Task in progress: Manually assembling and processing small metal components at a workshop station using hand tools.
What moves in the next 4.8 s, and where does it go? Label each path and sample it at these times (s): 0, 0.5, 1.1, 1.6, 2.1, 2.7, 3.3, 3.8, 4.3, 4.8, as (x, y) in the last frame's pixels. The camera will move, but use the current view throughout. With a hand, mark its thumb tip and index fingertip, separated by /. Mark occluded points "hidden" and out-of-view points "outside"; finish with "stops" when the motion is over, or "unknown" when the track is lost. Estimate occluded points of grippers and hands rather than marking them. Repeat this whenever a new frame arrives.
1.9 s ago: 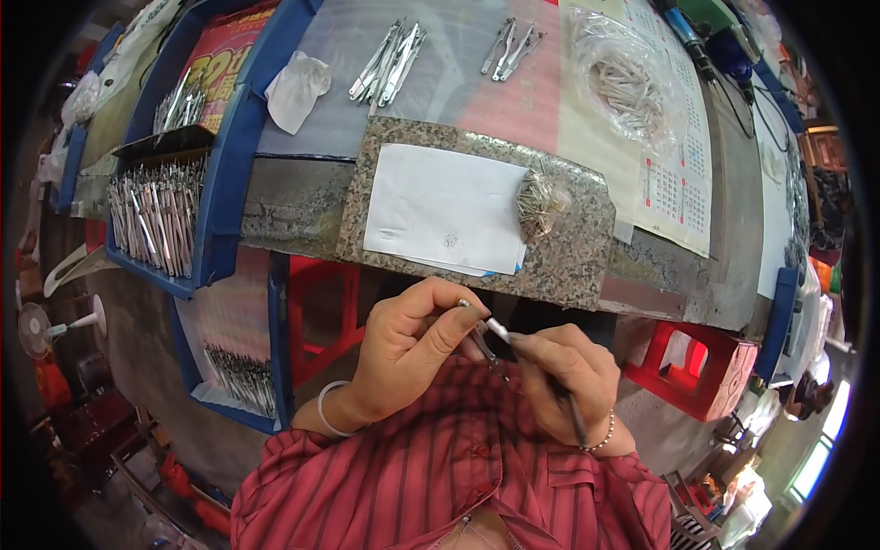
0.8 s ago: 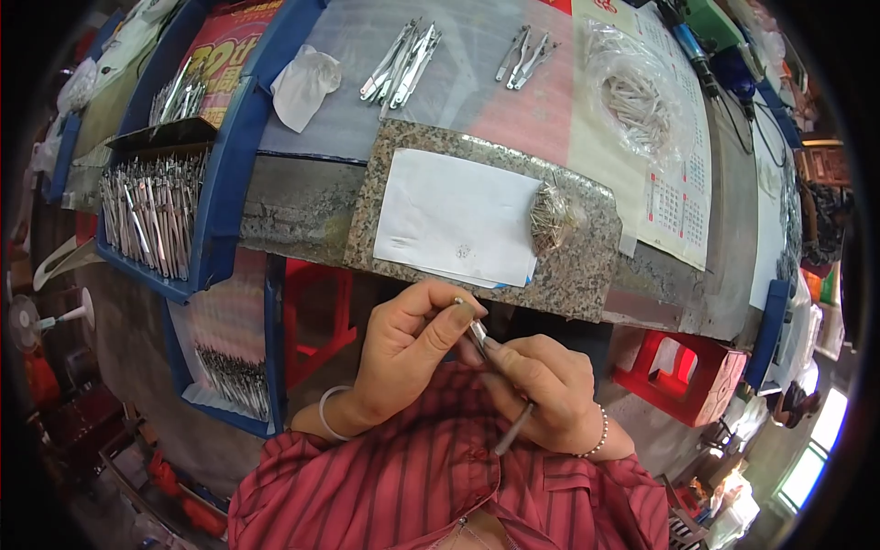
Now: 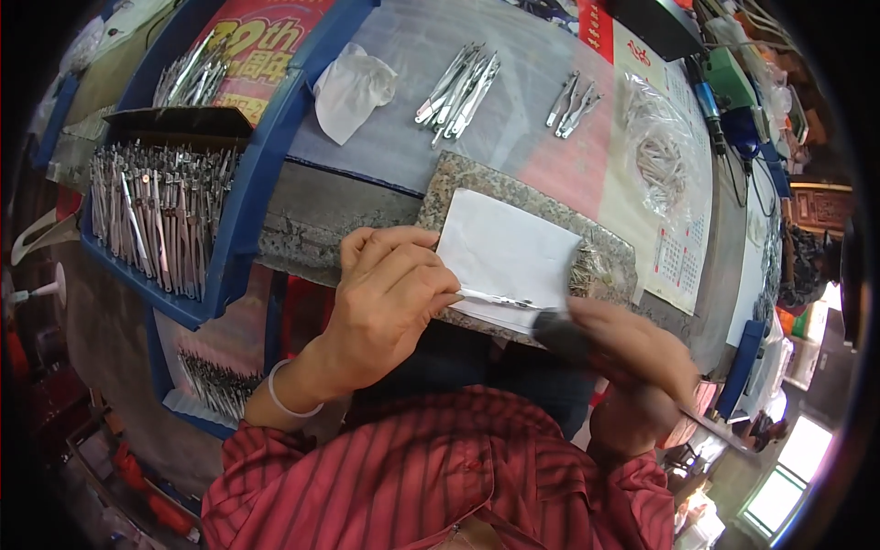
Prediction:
dark-handled screwdriver: (637, 381) (648, 415) (528, 329) (525, 338) (621, 348) (630, 379) (638, 351) (621, 357) (616, 368) (614, 369)
slim silver metal piece: (484, 297) (497, 302) (449, 278) (449, 281) (475, 294) (484, 297) (477, 250) (493, 65) hidden hidden
left hand: (443, 297)/(450, 286) (450, 298)/(460, 284) (420, 288)/(429, 273) (425, 293)/(432, 281) (420, 291)/(426, 279) (414, 291)/(423, 280) (395, 263)/(401, 257) (444, 80)/(438, 79) (489, 122)/(494, 115) (487, 100)/(490, 95)
right hand: (632, 383)/(590, 330) (539, 364)/(549, 325) (443, 317)/(455, 285) (445, 332)/(459, 299) (610, 330)/(571, 298) (617, 363)/(578, 362) (622, 342)/(605, 345) (594, 352)/(587, 349) (587, 358)/(588, 355) (591, 355)/(583, 356)

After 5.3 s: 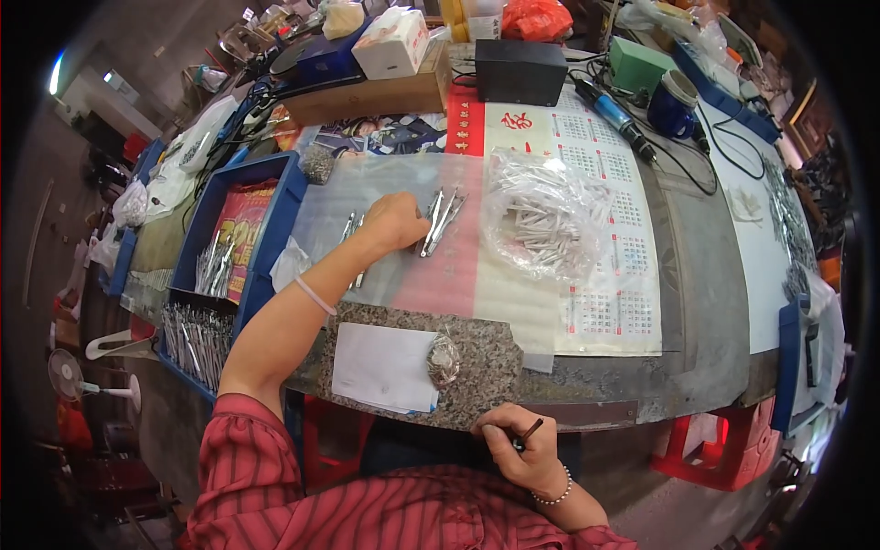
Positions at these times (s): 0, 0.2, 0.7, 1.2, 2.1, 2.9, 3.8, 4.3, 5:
dark-handled screwdriver: (523, 439) (524, 437) (530, 418) (592, 280) (546, 212) (502, 419) (473, 475) (444, 499) (436, 488)
slim silver metal piece: (430, 212) (404, 200) (297, 349) (289, 411) (316, 441) (421, 457) (415, 451) (410, 450) (379, 394)
small white strip: hidden hidden hidden hidden hidden (451, 459) (421, 444) (414, 447) (374, 393)
left hand: (418, 225)/(407, 225) (395, 224)/(383, 226) (278, 357)/(281, 353) (268, 406)/(273, 401) (299, 437)/(307, 432) (431, 447)/(433, 442) (395, 429)/(421, 424) (396, 437)/(413, 434) (362, 395)/(356, 386)
right hand: (489, 427)/(483, 426) (489, 425)/(483, 424) (495, 414)/(490, 418) (561, 291)/(562, 287) (527, 238)/(526, 225) (466, 446)/(459, 412) (447, 464)/(434, 448) (441, 476)/(420, 459) (396, 445)/(392, 413)

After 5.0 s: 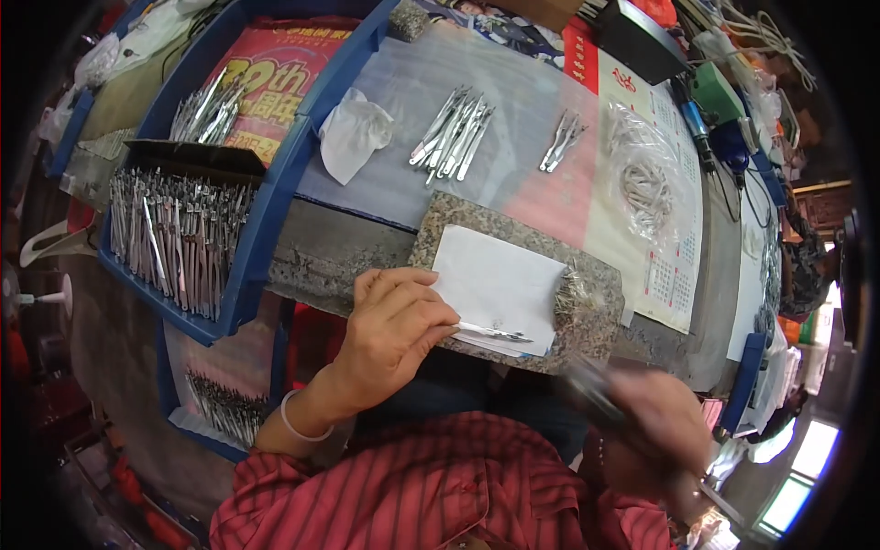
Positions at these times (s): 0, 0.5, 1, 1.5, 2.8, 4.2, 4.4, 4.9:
dark-handled screwdriver: (653, 447) (610, 426) (583, 353) (639, 416) (633, 375) (584, 381) stops
left hand: (447, 329)/(452, 319) (426, 325)/(429, 311) (426, 326)/(429, 312) (427, 325)/(430, 313) (421, 323)/(423, 310) (466, 159)/(461, 161) (496, 163)/(495, 161) (526, 142)/(522, 135)
right hand: (561, 406)/(561, 366) (511, 385)/(508, 356) (548, 341)/(524, 325) (640, 435)/(612, 362) (640, 367)/(590, 362) (564, 378)/(570, 371) stops

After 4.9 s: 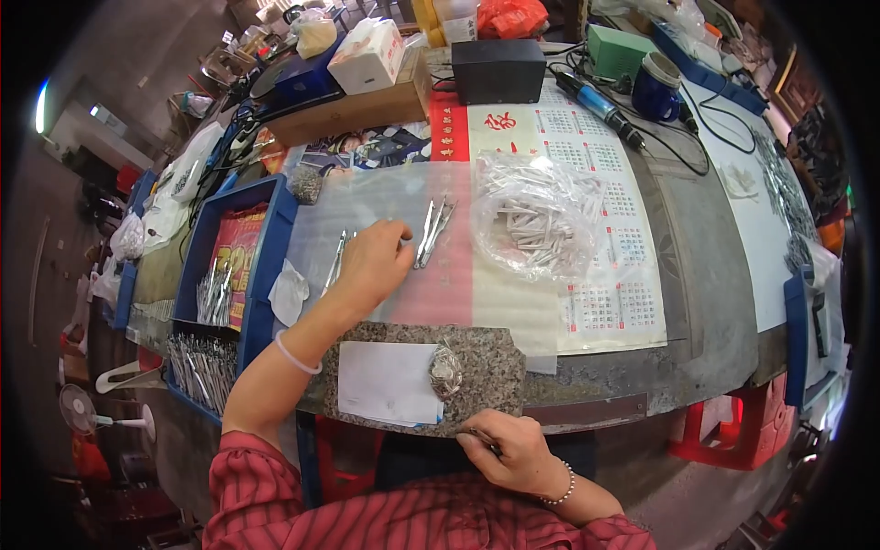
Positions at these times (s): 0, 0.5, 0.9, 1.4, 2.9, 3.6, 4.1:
dark-handled screwdriver: (487, 441) (486, 439) (499, 423) (533, 234) (528, 506) (510, 483) (467, 501)
slim silver metal piece: (425, 231) (422, 226) (350, 311) (328, 463) (445, 482) (428, 473) (418, 462)
small white strip: hidden hidden hidden hidden (470, 473) (448, 459) (424, 457)
left hand: (407, 247)/(405, 241) (414, 235)/(407, 235) (351, 332)/(342, 328) (326, 461)/(321, 460) (453, 462)/(463, 459) (417, 449)/(437, 434) (403, 446)/(430, 437)
right hand: (461, 444)/(463, 432) (458, 442)/(462, 429) (481, 427)/(482, 418) (543, 246)/(548, 245) (488, 485)/(473, 481) (472, 471)/(465, 463) (444, 479)/(434, 465)

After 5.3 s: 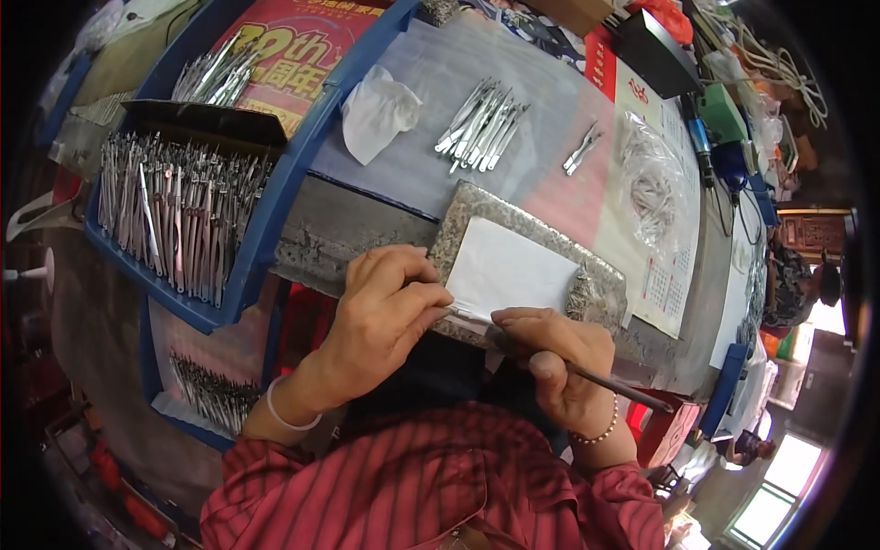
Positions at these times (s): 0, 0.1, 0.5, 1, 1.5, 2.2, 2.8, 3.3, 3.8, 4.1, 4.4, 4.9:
dark-handled screwdriver: (571, 368) (570, 358) (568, 338) (571, 379) (638, 387) (606, 374) (596, 384) (594, 386) (652, 354) (677, 226) (624, 181) (618, 343)
slim silver metal piece: (478, 319) (474, 315) (469, 318) (477, 318) (487, 319) (511, 106) hidden hidden hidden hidden hidden hidden
slim silver metal piece: (579, 148) (579, 148) (579, 148) (579, 148) (579, 148) (579, 148) (579, 148) (564, 133) (542, 294) (486, 389) (459, 414) (486, 399)
left hand: (438, 310)/(443, 297) (435, 309)/(439, 295) (431, 313)/(440, 299) (428, 309)/(436, 296) (425, 307)/(430, 296) (470, 117)/(468, 115) (541, 150)/(532, 140) (555, 146)/(534, 141) (517, 290)/(514, 278) (473, 398)/(459, 377) (444, 421)/(437, 394) (484, 402)/(489, 381)
right hand: (505, 358)/(511, 333) (524, 371)/(532, 336) (519, 330)/(506, 305) (518, 371)/(528, 337) (645, 381)/(596, 361) (579, 366)/(576, 365) (577, 371)/(572, 371) (571, 373)/(578, 367) (633, 345)/(625, 338) (664, 241)/(665, 234) (631, 197)/(632, 191) (600, 336)/(609, 310)

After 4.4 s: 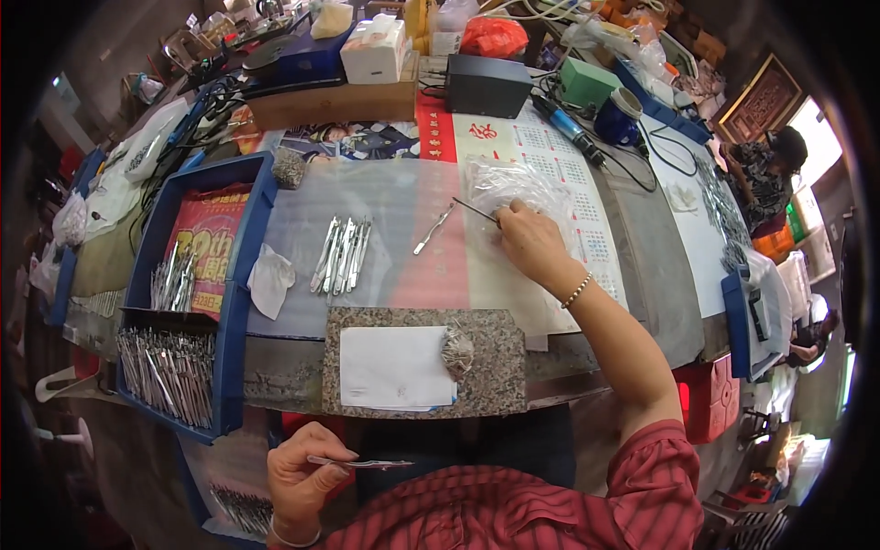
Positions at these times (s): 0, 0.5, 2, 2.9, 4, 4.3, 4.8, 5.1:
dark-handled screwdriver: (495, 223) (502, 373) hidden (499, 477) (529, 454) (535, 449) (518, 442) (476, 454)
slim silver metal piece: (360, 463) (394, 453) hidden (444, 462) (448, 464) (429, 440) (392, 387) (395, 391)
small white strip: hidden hidden (459, 461) (442, 450) hidden hidden hidden hidden
left hand: (350, 470)/(347, 454) (398, 456)/(396, 439) (438, 453)/(437, 448) (415, 439)/(437, 427) (406, 455)/(412, 453) (330, 431)/(331, 422) (361, 392)/(354, 386) (364, 394)/(360, 384)
right hand: (508, 232)/(507, 226) (482, 374)/(475, 351) (486, 469)/(479, 457) (470, 463)/(456, 453) (479, 460)/(479, 442) (510, 452)/(503, 433) (536, 438)/(487, 421) (443, 450)/(436, 416)

